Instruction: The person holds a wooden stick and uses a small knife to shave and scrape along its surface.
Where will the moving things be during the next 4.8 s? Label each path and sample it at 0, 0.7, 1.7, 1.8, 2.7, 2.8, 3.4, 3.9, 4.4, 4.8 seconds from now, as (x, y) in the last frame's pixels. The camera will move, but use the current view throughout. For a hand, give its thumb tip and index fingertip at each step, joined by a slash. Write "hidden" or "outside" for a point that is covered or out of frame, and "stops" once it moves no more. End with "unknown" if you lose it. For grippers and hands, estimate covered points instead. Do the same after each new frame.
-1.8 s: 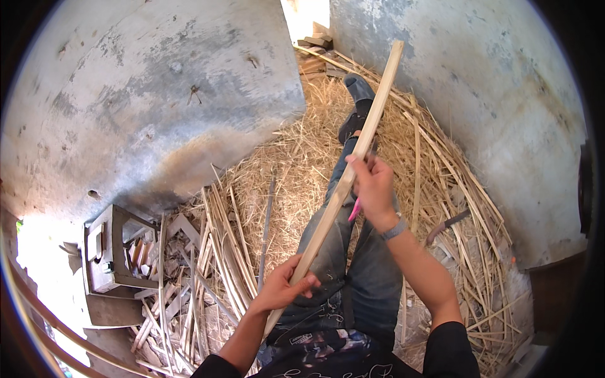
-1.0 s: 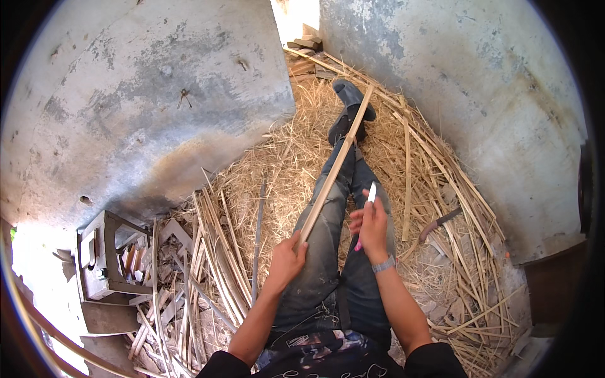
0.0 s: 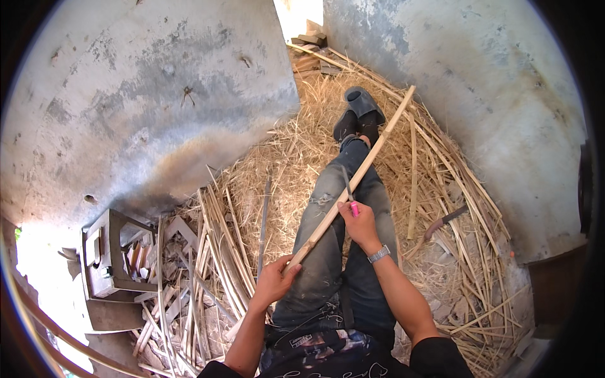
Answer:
long bamboo strip: (349, 190) (350, 175) (355, 181) (354, 181) (357, 169) (357, 169) (350, 176) (355, 177) stops
small pink-handled knife: (352, 198) (330, 234) (340, 228) (341, 228) (348, 233) (349, 239) (367, 221) (378, 187) (378, 170) (383, 164)
left hand: (301, 268)/(294, 253) (310, 255)/(306, 242) (316, 260)/(312, 246) (315, 261)/(311, 245) (314, 253)/(311, 237) (314, 253)/(310, 237) (306, 268)/(303, 252) (298, 268)/(296, 250) stops
right hand: (340, 204)/(343, 212) (325, 236)/(341, 240) (335, 235)/(349, 234) (337, 231)/(351, 230) (345, 235)/(356, 246) (344, 240)/(356, 250) (365, 221)/(377, 231) (378, 183)/(378, 193) (376, 166)/(375, 158) (381, 160)/(380, 148)

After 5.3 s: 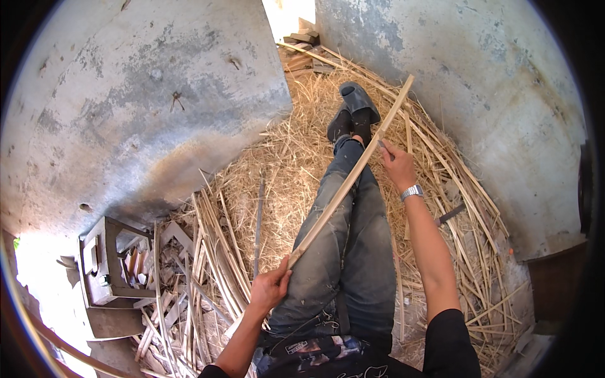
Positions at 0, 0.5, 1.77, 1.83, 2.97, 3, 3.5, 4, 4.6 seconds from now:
small pink-handled knife: (390, 156) (392, 160) (356, 217) (355, 218) (361, 204) (361, 203) (358, 219) (357, 211) (352, 220)
right hand: (383, 149)/(384, 141) (385, 153)/(384, 145) (350, 208)/(345, 195) (349, 213)/(343, 200) (352, 203)/(351, 189) (355, 199)/(353, 186) (348, 214)/(344, 202) (350, 204)/(346, 190) (343, 216)/(337, 205)

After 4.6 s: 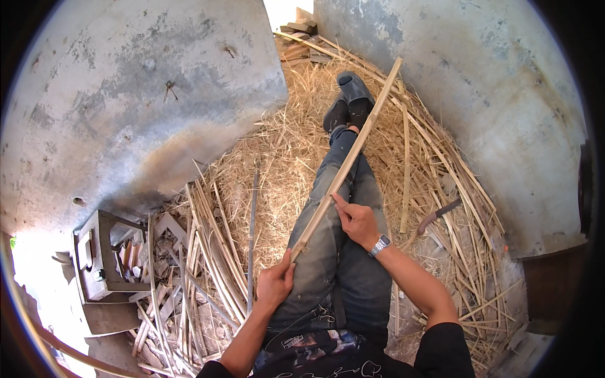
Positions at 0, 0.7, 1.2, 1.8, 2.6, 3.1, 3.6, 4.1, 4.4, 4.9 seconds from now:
small pink-handled knife: (347, 214) (332, 232) (336, 227) (342, 218) (329, 244) (339, 221) (354, 238) (338, 237) (322, 243) (365, 183)
left hand: (294, 267)/(290, 250) (296, 262)/(291, 246) (296, 262)/(291, 246) (298, 259)/(293, 244) (300, 255)/(294, 240) (300, 254)/(295, 237) (296, 256)/(298, 246) (296, 255)/(298, 245) (299, 256)/(300, 246) (298, 266)/(299, 256)
right hand: (338, 209)/(332, 197) (325, 228)/(317, 217) (330, 220)/(323, 209) (336, 212)/(328, 197) (322, 237)/(316, 224) (334, 219)/(333, 214) (358, 229)/(349, 221) (338, 239)/(337, 240) (315, 246)/(331, 250) (361, 181)/(371, 195)

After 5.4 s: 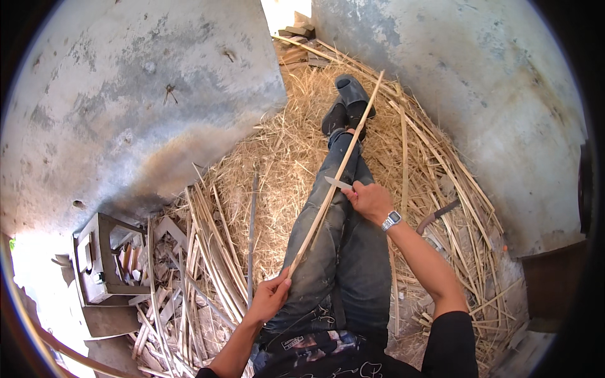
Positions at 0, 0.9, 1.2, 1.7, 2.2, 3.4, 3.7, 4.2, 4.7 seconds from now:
long bamboo strip: (335, 185) (346, 198) (336, 186) (334, 193) (329, 192) (337, 193) (332, 202) (339, 196) (338, 195)
small pink-handled knife: (351, 189) (375, 181) (390, 176) (362, 159) (383, 169) (317, 253) (358, 199) (359, 191) (364, 185)
left hand: (291, 281)/(292, 270) (272, 305)/(278, 295) (266, 307)/(273, 300) (268, 309)/(273, 298) (264, 306)/(274, 298) (285, 285)/(293, 277) (277, 296)/(286, 291) (271, 303)/(278, 294) (268, 307)/(276, 299)
right hand: (347, 186)/(361, 194) (369, 169)/(371, 186) (410, 175)/(390, 180) (347, 155)/(355, 162) (383, 156)/(376, 167) (312, 257)/(330, 257) (352, 200)/(365, 210) (350, 194)/(364, 201) (360, 185)/(373, 195)

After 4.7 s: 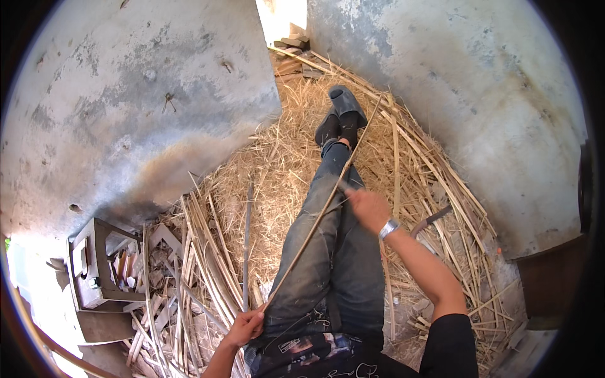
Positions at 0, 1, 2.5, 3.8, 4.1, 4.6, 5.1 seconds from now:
long bamboo strip: (327, 203) (328, 203) (336, 194) (329, 193) (333, 207) (327, 210) (326, 213)
small pink-handled knife: (353, 193) (368, 162) (418, 231) (332, 225) (361, 182) (317, 247) (326, 219)
left hand: (262, 313)/(270, 305) (265, 311)/(271, 303) (289, 283)/(284, 269) (288, 289)/(284, 278) (276, 310)/(273, 300) (265, 318)/(265, 306) (266, 322)/(267, 312)
right hand: (348, 193)/(361, 202) (380, 153)/(366, 175) (407, 232)/(417, 238) (325, 225)/(340, 228) (359, 182)/(369, 193) (312, 250)/(329, 248) (326, 221)/(340, 223)

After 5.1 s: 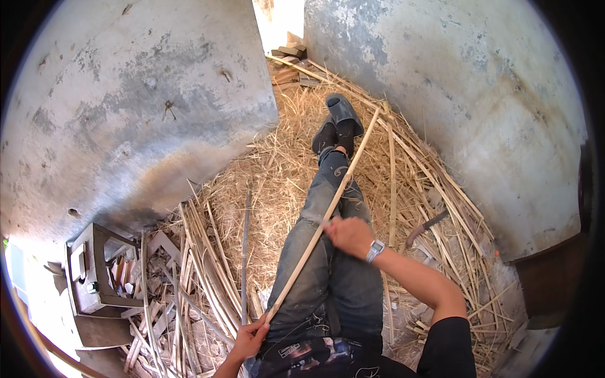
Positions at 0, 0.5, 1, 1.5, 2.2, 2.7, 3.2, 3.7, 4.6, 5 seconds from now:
long bamboo strip: (326, 218) (328, 218) (327, 216) (341, 217) (324, 211) (324, 213) (328, 210) (328, 209) (332, 203) (331, 202)
small pink-handled knife: (326, 225) (357, 190) (354, 189) (374, 188) (385, 185) (396, 220) (347, 192) (344, 191) (341, 196) (342, 200)
left hand: (267, 327)/(268, 317) (265, 327)/(265, 317) (262, 330)/(260, 320) (266, 325)/(267, 315) (262, 324)/(257, 312) (255, 320)/(252, 307) (256, 316)/(253, 304) (262, 311)/(259, 299) (278, 293)/(274, 280) (278, 293)/(274, 280)
right hand: (326, 226)/(340, 229) (349, 191)/(355, 202) (339, 189)/(349, 192) (369, 179)/(369, 189) (388, 185)/(387, 188) (395, 224)/(400, 227) (350, 190)/(353, 204) (347, 191)/(350, 202) (342, 195)/(346, 208) (343, 197)/(346, 211)

